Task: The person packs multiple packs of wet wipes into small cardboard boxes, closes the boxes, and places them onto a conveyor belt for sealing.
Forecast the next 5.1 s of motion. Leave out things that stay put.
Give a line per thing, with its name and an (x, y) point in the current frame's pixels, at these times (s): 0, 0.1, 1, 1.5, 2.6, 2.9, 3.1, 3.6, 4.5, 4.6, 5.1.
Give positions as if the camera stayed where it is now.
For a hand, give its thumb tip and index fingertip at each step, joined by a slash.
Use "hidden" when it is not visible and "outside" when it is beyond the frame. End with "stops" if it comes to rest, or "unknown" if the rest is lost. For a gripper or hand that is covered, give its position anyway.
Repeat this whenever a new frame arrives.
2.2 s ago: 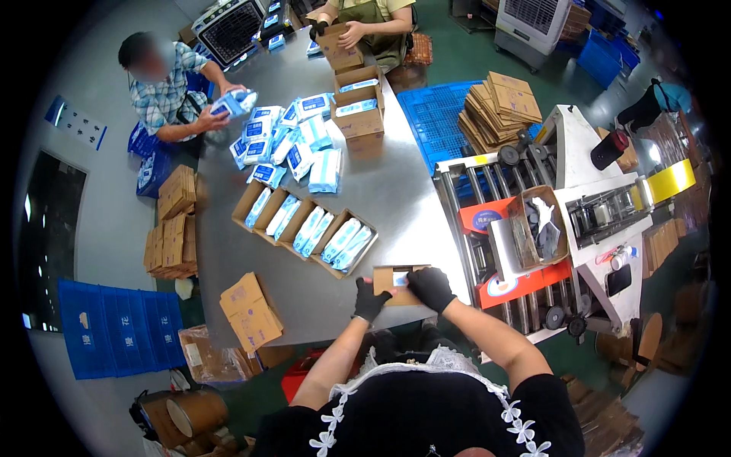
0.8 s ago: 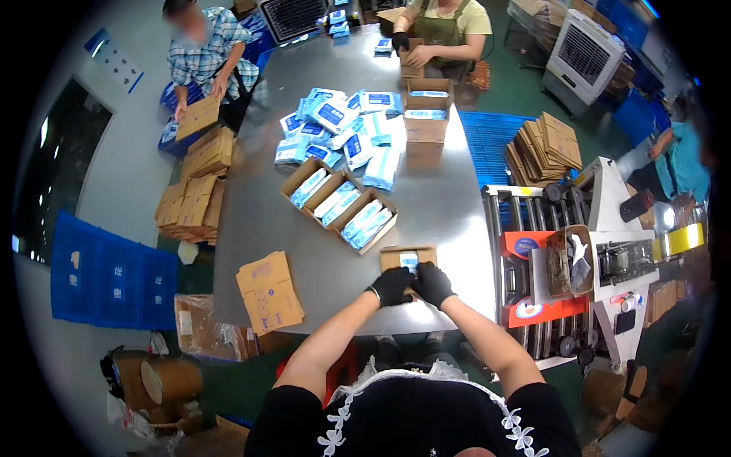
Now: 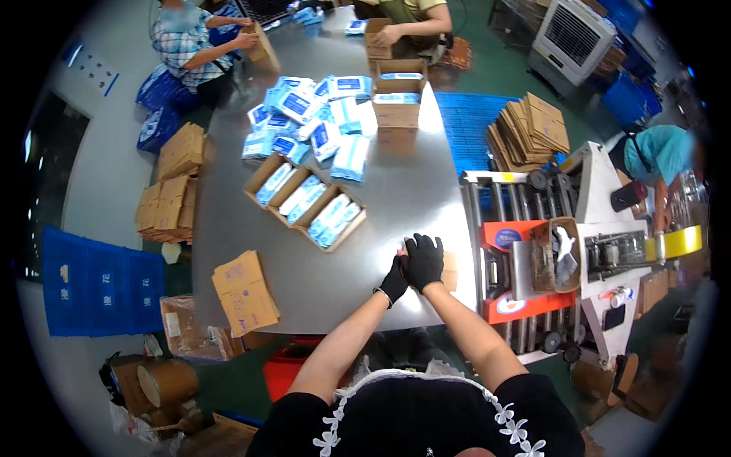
small cardboard box of wipes: (432, 271) (453, 278) hidden hidden hidden hidden hidden hidden hidden hidden hidden
small cardboard box of wipes: (335, 221) (335, 221) (355, 291) (361, 295) (494, 274) hidden hidden hidden hidden hidden hidden
small cardboard box of wipes: (303, 198) (303, 198) (303, 198) (303, 198) (352, 259) (376, 284) (374, 279) (370, 284) (490, 275) (495, 274) hidden
small cardboard box of wipes: (272, 183) (272, 183) (272, 183) (272, 183) (272, 183) (272, 183) (272, 183) (272, 183) (386, 290) (398, 296) (399, 295)
left hand: (416, 265)/(415, 250) (428, 275)/(429, 261) (355, 321)/(355, 315) (357, 299)/(341, 286) (343, 288)/(337, 288) (377, 311)/(374, 301) (368, 290)/(355, 277) (340, 273)/(337, 267) (365, 312)/(355, 311) (378, 321)/(368, 318) (397, 313)/(396, 293)
right hand: (402, 251)/(410, 247) (419, 262)/(429, 251) (371, 322)/(367, 301) (333, 279)/(333, 269) (451, 279)/(461, 260) (389, 306)/(388, 287) (384, 291)/(387, 280) (346, 295)/(349, 268) (462, 282)/(472, 259) (448, 298)/(458, 277) (406, 311)/(403, 294)

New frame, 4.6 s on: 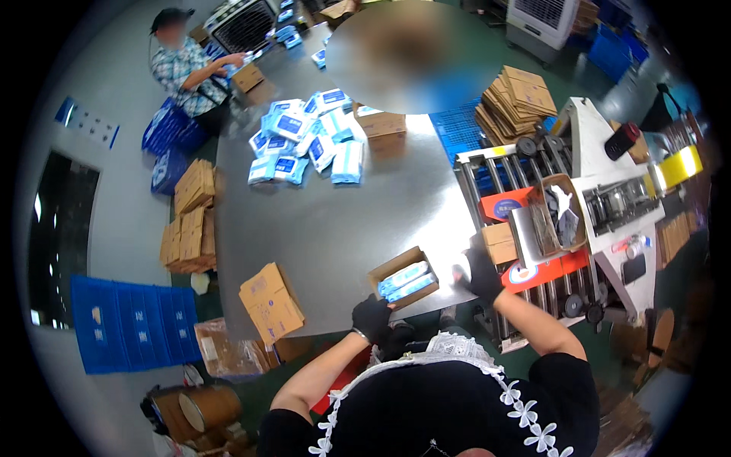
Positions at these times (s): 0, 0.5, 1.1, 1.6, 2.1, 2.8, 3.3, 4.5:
small cardboard box of wipes: (403, 279) (405, 277) (453, 268) hidden hidden hidden hidden hidden
small printed cardboard carton: (271, 303) (271, 303) (271, 303) (271, 303) (280, 301) (310, 274) (316, 257) (316, 261)
left hand: (393, 308)/(385, 307) (411, 298)/(408, 280) (439, 295)/(435, 278) (307, 348)/(299, 347) (278, 323)/(269, 321) (317, 270)/(315, 256) (309, 249)/(309, 240) (303, 274)/(312, 271)
right hand: (456, 275)/(462, 253) (418, 294)/(412, 278) (421, 281)/(422, 257) (421, 290)/(420, 272) (304, 308)/(306, 301) (320, 282)/(327, 263) (336, 258)/(329, 244) (307, 292)/(310, 286)

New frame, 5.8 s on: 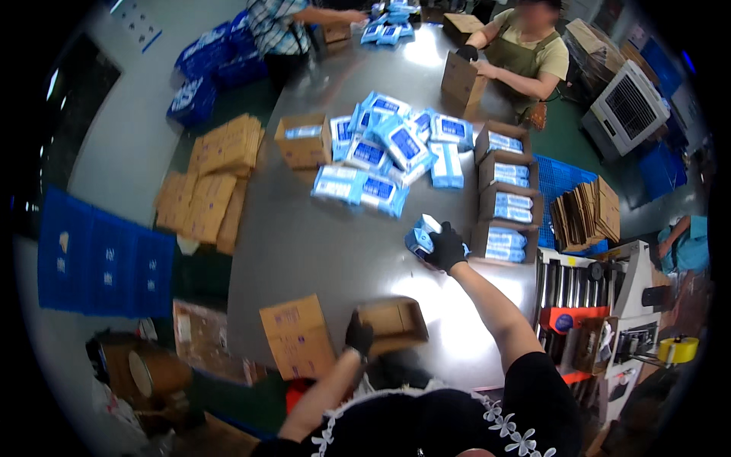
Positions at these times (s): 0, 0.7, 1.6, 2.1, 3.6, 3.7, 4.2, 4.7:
small printed cardboard carton: (391, 323) (421, 334) (443, 342) (550, 349) hidden hidden hidden hidden
small printed cardboard carton: (298, 337) (298, 337) (298, 337) (298, 337) (387, 334) (398, 338) (426, 319) (421, 331)
blue wet wipe packs: (425, 238) (408, 340) hidden hidden hidden hidden hidden hidden
left hand: (367, 322)/(361, 307) (399, 321)/(401, 318) (427, 335)/(421, 313) (464, 364)/(468, 347) (378, 343)/(373, 320) (371, 342)/(374, 320) (423, 310)/(424, 284) (403, 353)/(394, 317)
right hand: (422, 252)/(433, 234) (411, 353)/(411, 328) (435, 318)/(442, 307) (525, 352)/(528, 341) (406, 327)/(408, 308) (423, 327)/(424, 306) (438, 312)/(440, 309) (455, 314)/(440, 311)

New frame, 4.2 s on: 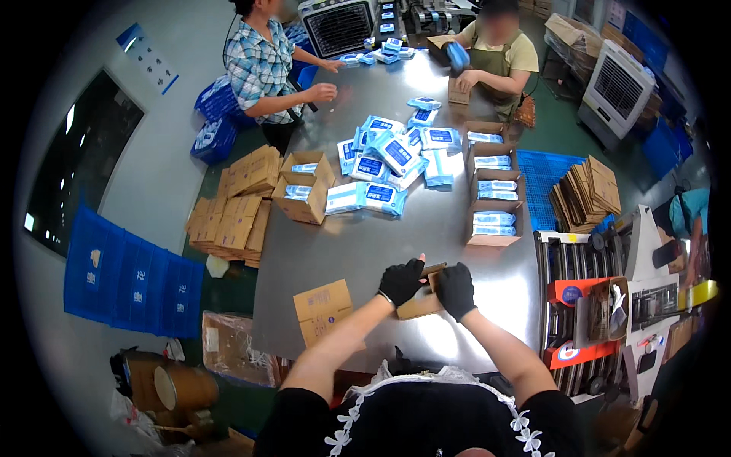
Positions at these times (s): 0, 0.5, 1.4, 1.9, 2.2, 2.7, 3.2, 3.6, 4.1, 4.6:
small printed cardboard carton: (424, 291) (420, 302) (391, 317) (379, 332) (379, 329) (399, 329) (426, 330) (432, 321) (441, 303) (448, 314)
blue wet wipe packs: (365, 199) (365, 199) (365, 199) (368, 204) (378, 212) (411, 250) (487, 307) (467, 312) (486, 278) (456, 301)
left hand: (422, 286)/(420, 263) (405, 323)/(391, 286) (374, 323)/(371, 318) (368, 328)/(369, 324) (368, 328)/(368, 324) (378, 322)/(371, 308) (408, 314)/(398, 300) (418, 313)/(413, 300) (423, 293)/(420, 294) (430, 300)/(433, 298)
right hand: (436, 286)/(438, 284) (455, 292)/(442, 292) (347, 244)/(343, 241) (365, 209)/(369, 194) (378, 219)/(383, 203) (414, 263)/(414, 242) (475, 328)/(497, 311) (462, 335)/(480, 312) (477, 296)/(491, 276) (466, 322)/(462, 297)

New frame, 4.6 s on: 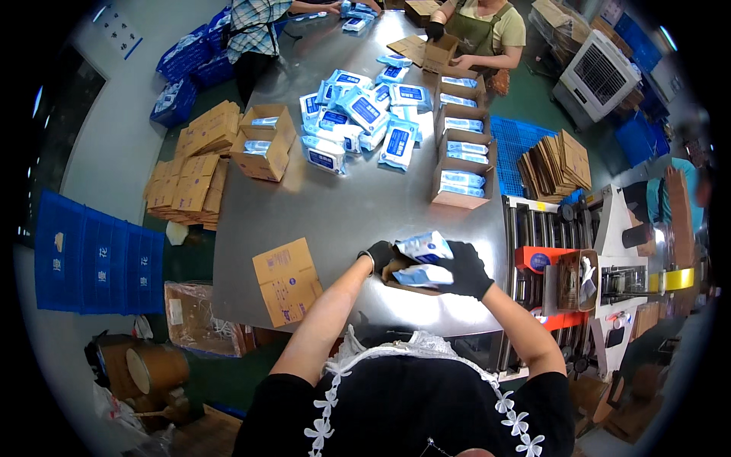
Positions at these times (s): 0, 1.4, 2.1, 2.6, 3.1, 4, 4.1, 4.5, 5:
small printed cardboard carton: (413, 274) (422, 274) (442, 281) (528, 286) hidden hidden hidden hidden hidden
small printed cardboard carton: (288, 282) (288, 282) (288, 282) (288, 282) (291, 284) (358, 277) (361, 279) (347, 266) (357, 263)
left hand: (395, 259)/(397, 257) (430, 293)/(415, 277) (422, 287)/(425, 274) (358, 301)/(351, 292) (285, 307)/(270, 303) (360, 286)/(345, 263) (354, 290)/(341, 264) (314, 252)/(320, 243) (357, 288)/(350, 243)
right hand: (435, 283)/(431, 256) (434, 310)/(435, 290) (412, 274)/(420, 256) (505, 287)/(511, 271) (328, 314)/(334, 294) (365, 273)/(372, 259) (376, 271)/(381, 253) (383, 274)/(375, 259) (376, 247)/(377, 242)

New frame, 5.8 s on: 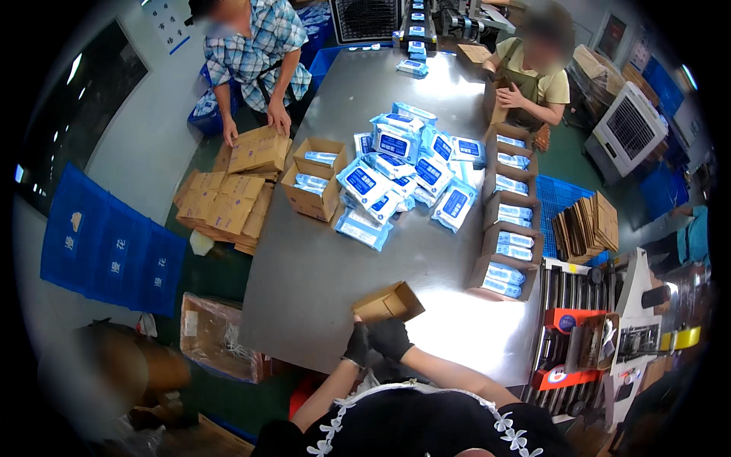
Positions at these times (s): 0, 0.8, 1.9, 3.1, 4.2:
small printed cardboard carton: (388, 306) (385, 319) (411, 315) (437, 326) (437, 328)
blue wet wipe packs: (455, 205) (450, 207) (433, 303) (432, 322) (432, 322)
left hand: (363, 314)/(374, 319) (372, 333)/(365, 319) (397, 304)/(398, 295) (410, 309)/(402, 302) (424, 327)/(422, 313)
right hand: (368, 330)/(374, 328) (452, 201)/(449, 200) (431, 321)/(440, 290) (458, 344)/(470, 345) (427, 351)/(440, 334)

